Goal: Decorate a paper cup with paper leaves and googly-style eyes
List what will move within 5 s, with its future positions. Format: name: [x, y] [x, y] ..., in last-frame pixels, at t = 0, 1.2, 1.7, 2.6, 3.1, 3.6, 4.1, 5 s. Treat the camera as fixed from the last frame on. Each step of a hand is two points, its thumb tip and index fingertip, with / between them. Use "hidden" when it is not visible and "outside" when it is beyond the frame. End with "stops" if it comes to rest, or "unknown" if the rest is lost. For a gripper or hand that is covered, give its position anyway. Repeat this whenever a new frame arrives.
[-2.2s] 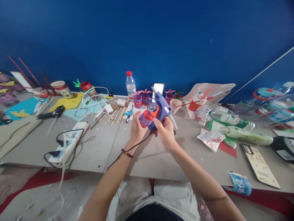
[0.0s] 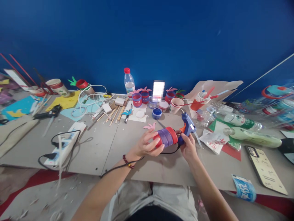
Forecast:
red and purple painted cup: [165, 138] [167, 136] [165, 134] [166, 133] [155, 126] [154, 129] stops
blue hot glue gun: [187, 126] [184, 129] [185, 129] [183, 129] [189, 129] [185, 132] [182, 135] [179, 138]
left hand: [157, 142]/[163, 150] [159, 142]/[164, 145] [161, 141]/[163, 136] [162, 136]/[170, 129] [159, 131]/[153, 120] [156, 127]/[155, 125] [157, 128]/[156, 125] [159, 130]/[156, 125]
right hand: [181, 133]/[180, 132] [178, 137]/[174, 133] [174, 138]/[174, 131] [171, 136]/[171, 130] [177, 133]/[176, 129] [186, 135]/[176, 134] [180, 138]/[174, 138] [174, 141]/[172, 145]

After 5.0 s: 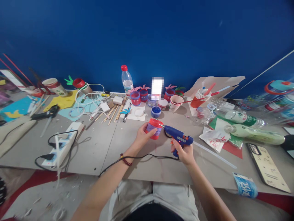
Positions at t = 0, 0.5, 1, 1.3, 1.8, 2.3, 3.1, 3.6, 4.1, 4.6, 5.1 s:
right hand: [173, 140]/[171, 143] [172, 139]/[172, 148] [173, 140]/[172, 149] [173, 140]/[173, 149] [173, 139]/[173, 149] [173, 140]/[173, 149] [173, 138]/[173, 149] [173, 139]/[173, 150] [173, 139]/[173, 150] [173, 139]/[173, 150] [173, 139]/[171, 144]

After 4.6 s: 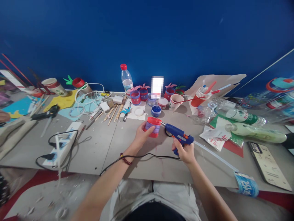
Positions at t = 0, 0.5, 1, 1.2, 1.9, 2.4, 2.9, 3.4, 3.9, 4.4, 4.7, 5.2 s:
right hand: [174, 138]/[174, 149] [173, 138]/[172, 143] [173, 138]/[172, 143] [173, 138]/[172, 143] [173, 138]/[172, 143] [173, 138]/[171, 142] [175, 137]/[173, 141] [174, 139]/[171, 140] stops

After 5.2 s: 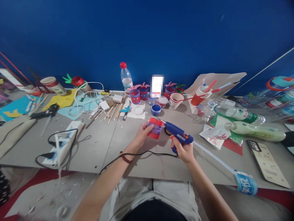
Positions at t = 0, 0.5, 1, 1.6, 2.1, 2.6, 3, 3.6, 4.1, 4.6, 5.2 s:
red and purple painted cup: [155, 128] [154, 128] [154, 128] [154, 126] [152, 126] stops
left hand: [155, 125]/[156, 123] [154, 124]/[156, 123] [155, 124]/[156, 123] [155, 125]/[153, 120] [156, 126]/[152, 118] [155, 125]/[151, 118] [154, 126]/[149, 117] [156, 127]/[150, 116] [156, 127]/[149, 116] [155, 125]/[147, 115] [153, 123]/[151, 117]

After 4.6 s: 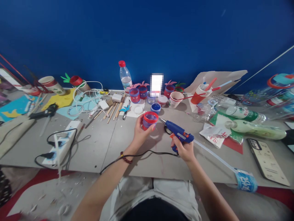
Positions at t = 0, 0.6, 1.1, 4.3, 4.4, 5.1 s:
blue hot glue gun: [179, 134] [180, 133] [179, 132] [99, 138] stops
right hand: [173, 136]/[170, 138] [174, 135]/[171, 137] [174, 135]/[171, 136] [89, 144]/[92, 148] [91, 143]/[95, 147] [101, 141]/[101, 146]

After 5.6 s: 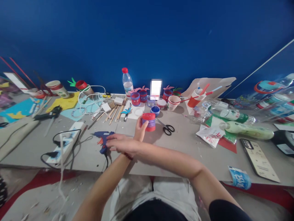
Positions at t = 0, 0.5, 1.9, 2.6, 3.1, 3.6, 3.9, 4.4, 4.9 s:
red and purple painted cup: [149, 122] [140, 119] [147, 122] stops
pink paper leaf: hidden [151, 124] [159, 104] [150, 111] [149, 112] [150, 112] [150, 114] [149, 113] [148, 115]
left hand: [149, 121]/[147, 116] [134, 116]/[141, 115] [147, 119]/[147, 116] [149, 120]/[148, 118] [149, 120]/[148, 118] [149, 121]/[147, 118] stops
right hand: [105, 144]/[105, 142] [154, 128]/[152, 128] [158, 108]/[159, 109] [151, 114]/[152, 114] [151, 115]/[153, 115] [151, 115]/[153, 115] [152, 118]/[154, 118] [151, 118]/[154, 119] [150, 119]/[153, 121]

